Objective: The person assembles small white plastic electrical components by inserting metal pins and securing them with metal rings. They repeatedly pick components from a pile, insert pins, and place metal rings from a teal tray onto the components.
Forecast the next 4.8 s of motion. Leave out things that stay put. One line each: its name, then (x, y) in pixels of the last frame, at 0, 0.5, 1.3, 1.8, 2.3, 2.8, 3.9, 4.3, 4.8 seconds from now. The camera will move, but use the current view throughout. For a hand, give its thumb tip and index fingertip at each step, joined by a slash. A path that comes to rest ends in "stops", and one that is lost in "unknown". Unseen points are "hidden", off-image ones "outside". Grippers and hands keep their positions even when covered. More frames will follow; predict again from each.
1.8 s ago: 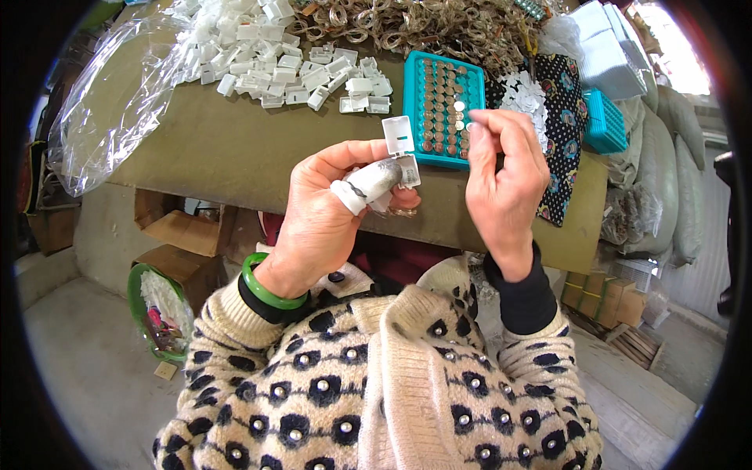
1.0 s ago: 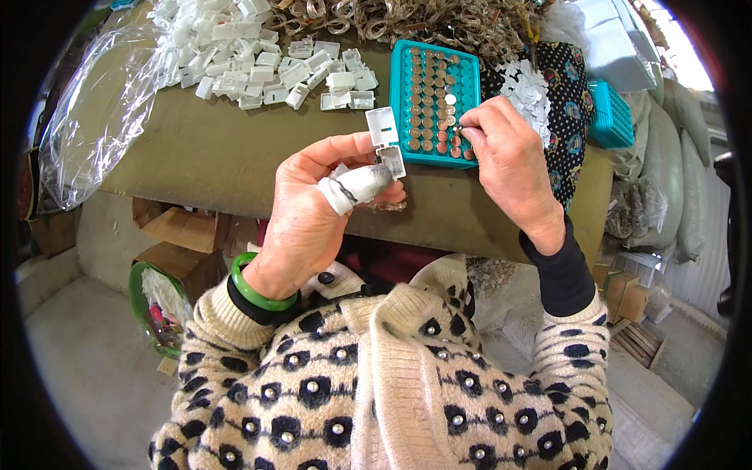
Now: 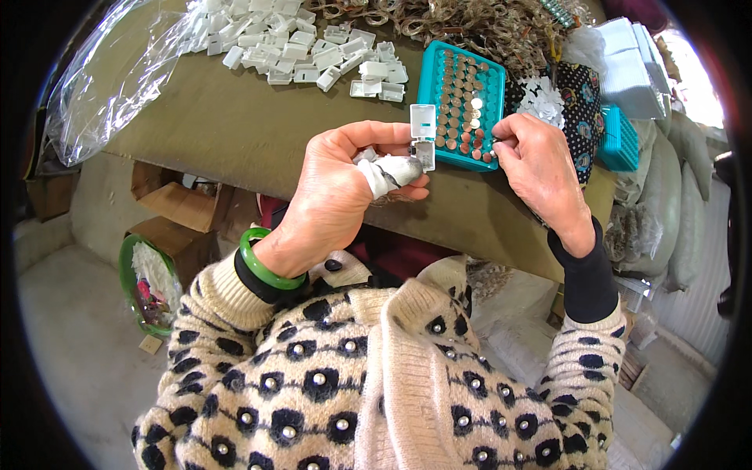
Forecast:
white hinged plastic case: (423, 137) (425, 135) (430, 132) (425, 152) (435, 148) (441, 139) (446, 153) (442, 156) (430, 161)
coiled wire with metal contacts: hidden hidden hidden (415, 222) (417, 222) (424, 215) (435, 213) (435, 205) hidden
silver button battery: (495, 139) (496, 134) (421, 145) (428, 149) (436, 153) (443, 157) (439, 173) (437, 179) (426, 174)
silver button battery: hidden hidden hidden (482, 155) (482, 155) (466, 160) (446, 165) (438, 167) (427, 160)
left hand: (414, 159)/(416, 129) (417, 157)/(420, 129) (422, 157)/(425, 133) (416, 152)/(420, 152) (426, 153)/(436, 154) (418, 150)/(435, 133) (424, 175)/(431, 157) (416, 162)/(423, 150) (397, 164)/(406, 145)
right hand: (501, 144)/(503, 140) (499, 140)/(500, 129) (444, 164)/(440, 150) (489, 164)/(492, 147) (491, 163)/(497, 155) (471, 164)/(479, 156) (454, 166)/(453, 135) (461, 140)/(459, 117) (412, 190)/(430, 139)

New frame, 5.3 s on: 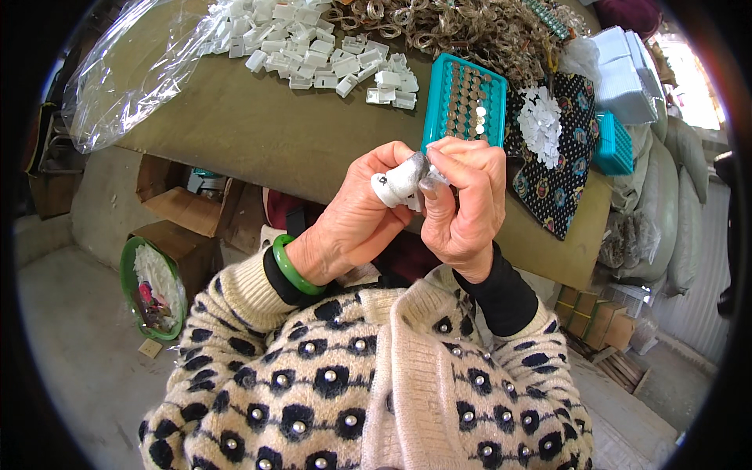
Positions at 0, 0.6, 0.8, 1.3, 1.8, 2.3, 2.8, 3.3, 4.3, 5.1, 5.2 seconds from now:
white hinged plastic case: (432, 175) (437, 171) (435, 176) (449, 223) (450, 218) (455, 214) (445, 181) (433, 178) (441, 186) (185, 24) hidden
coiled wire with metal contacts: hidden hidden hidden (454, 252) (454, 252) (454, 252) (448, 222) (434, 226) (439, 230) hidden hidden
small white plastic tab: hidden hidden hidden hidden hidden (527, 153) (506, 174) (455, 172) (449, 181) hidden hidden
left hand: (414, 163)/(413, 164) (440, 191)/(435, 146) (432, 192)/(435, 164) (441, 210)/(453, 202) (443, 205)/(453, 198) (434, 199)/(457, 189) (416, 164)/(443, 149) (409, 166)/(434, 151) (420, 172)/(440, 162) (174, 25)/(185, 3) (152, 31)/outside
right hand: (416, 173)/(428, 149) (445, 191)/(449, 161) (464, 202)/(469, 180) (553, 181)/(547, 163) (541, 179)/(538, 170) (528, 164)/(529, 156) (516, 176)/(516, 175) (454, 178)/(466, 170) (457, 186)/(460, 181) (471, 190)/(476, 186) (465, 194)/(470, 188)

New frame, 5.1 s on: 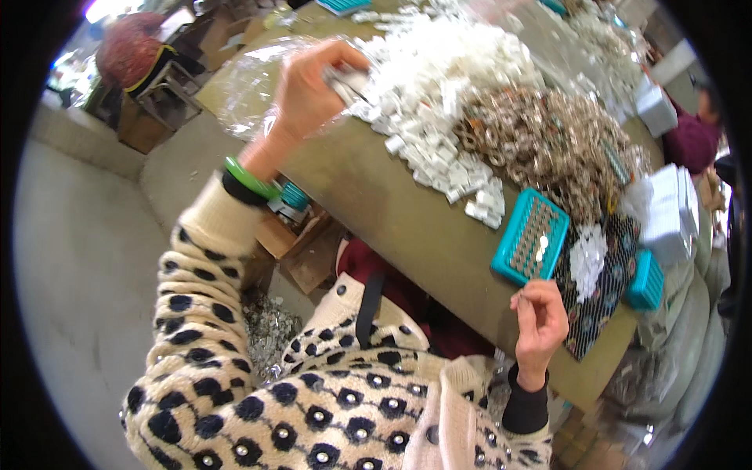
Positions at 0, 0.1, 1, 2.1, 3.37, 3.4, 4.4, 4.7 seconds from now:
white hinged plastic case: hidden hidden hidden (476, 193) (479, 184) (479, 186) (489, 231) (480, 220)
coiled wire with metal contacts: hidden hidden hidden (565, 159) (540, 241) (541, 241) (516, 271) (514, 267)
left hand: (346, 79)/(362, 67) (317, 67)/(344, 50) (456, 194)/(478, 191) (477, 204)/(480, 191) (485, 193)/(484, 184) (486, 196)/(483, 186) (499, 247)/(489, 229) (486, 232)/(482, 219)
right hand: (520, 299)/(525, 297) (514, 301)/(520, 298) (508, 295)/(514, 289) (587, 131)/(581, 135) (567, 252)/(547, 234) (569, 255)/(548, 232) (513, 269)/(515, 271) (510, 272)/(514, 273)

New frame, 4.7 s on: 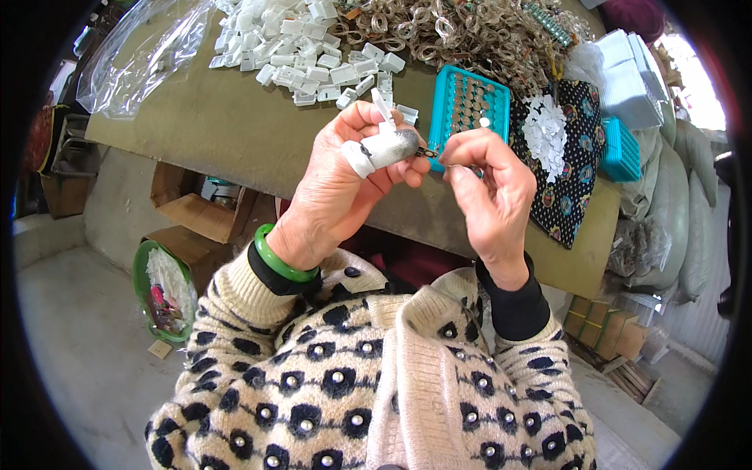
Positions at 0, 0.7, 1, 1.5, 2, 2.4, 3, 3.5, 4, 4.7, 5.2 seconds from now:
white hinged plastic case: (385, 120) (401, 124) (409, 130) (427, 133) (412, 131) (400, 127) (393, 114) (444, 156) (426, 166) (408, 143) (402, 142)
coiled wire with metal contacts: (452, 164) (441, 169) (444, 163) (468, 204) (465, 186) (458, 185) (443, 167) (424, 199) (406, 229) (400, 201) (397, 203)
left hand: (395, 132)/(390, 118) (403, 146)/(415, 128) (402, 152)/(416, 124) (405, 158)/(419, 127) (410, 157)/(406, 131) (400, 149)/(398, 127) (390, 136)/(393, 108) (422, 180)/(430, 157) (417, 180)/(425, 163) (413, 154)/(406, 142) (401, 154)/(395, 141)
right hand: (449, 172)/(454, 171) (444, 174)/(449, 164) (446, 171)/(455, 167) (453, 163)/(457, 160) (437, 167)/(439, 154) (431, 158)/(433, 156) (422, 164)/(423, 150) (438, 177)/(427, 151) (508, 79)/(510, 77) (502, 96)/(498, 87) (493, 103)/(490, 97)

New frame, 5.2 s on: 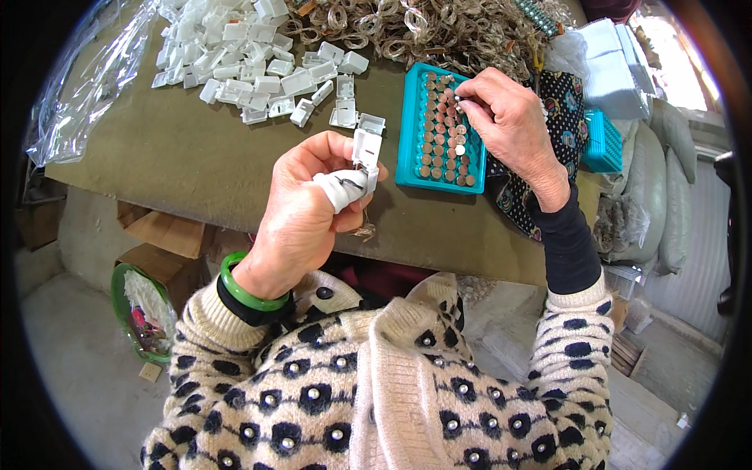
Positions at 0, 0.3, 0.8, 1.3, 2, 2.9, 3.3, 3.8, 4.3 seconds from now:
white hinged plastic case: (365, 160) (355, 154) (369, 149) (366, 141) (395, 148) (388, 168) (401, 148) (394, 143) (397, 151)
coiled wire with metal contacts: (364, 230) (364, 225) (376, 224) hidden hidden (394, 234) (391, 226) hidden hidden
silver button battery: (457, 100) (469, 109) (458, 110) (448, 111) (397, 162) (399, 164) (400, 165) hidden hidden
silver button battery: hidden hidden hidden hidden hidden (455, 107) (448, 101) (412, 153) (399, 163)
left hand: (364, 175)/(358, 159) (353, 165)/(350, 153) (362, 171)/(371, 147) (358, 166)/(361, 131) (391, 181)/(392, 144) (378, 179)/(385, 163) (369, 160)/(394, 138) (366, 160)/(385, 135) (370, 170)/(386, 147)
right hand: (468, 101)/(464, 94) (487, 113)/(485, 106) (464, 116)/(462, 108) (462, 123)/(459, 116) (406, 166)/(406, 153) (467, 109)/(466, 98) (460, 112)/(458, 100) (419, 154)/(423, 145) (410, 172)/(415, 161)

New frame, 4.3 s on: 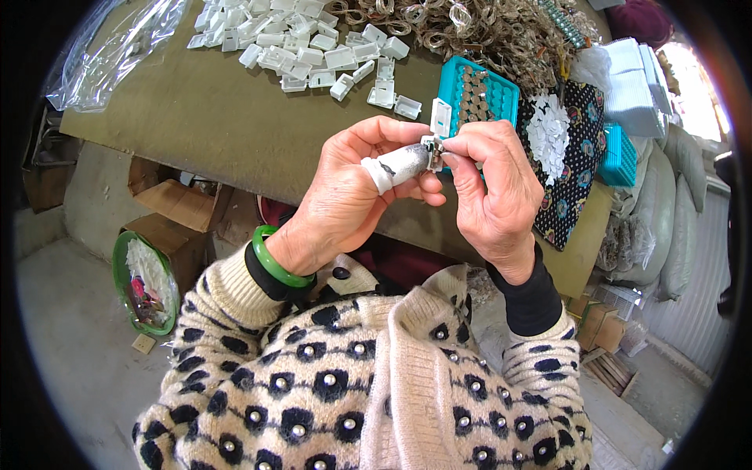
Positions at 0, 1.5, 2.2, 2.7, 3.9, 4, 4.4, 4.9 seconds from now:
white hinged plastic case: (437, 134) (435, 170) (416, 175) (421, 173) (437, 186) (441, 188) (437, 188) (436, 179)
small white plastic tab: hidden hidden hidden (555, 181) (528, 198) (507, 204) (455, 182) (447, 178)
left hand: (411, 148)/(426, 130) (411, 170)/(423, 148) (395, 153)/(404, 160) (392, 164)/(412, 143) (417, 177)/(432, 155) (421, 179)/(438, 157) (415, 176)/(435, 159) (413, 170)/(429, 154)
right hand: (445, 157)/(454, 145) (442, 157)/(446, 140) (404, 185)/(422, 147) (563, 189)/(566, 178) (529, 199)/(534, 201) (508, 202)/(515, 202) (459, 184)/(463, 178) (451, 180)/(457, 175)

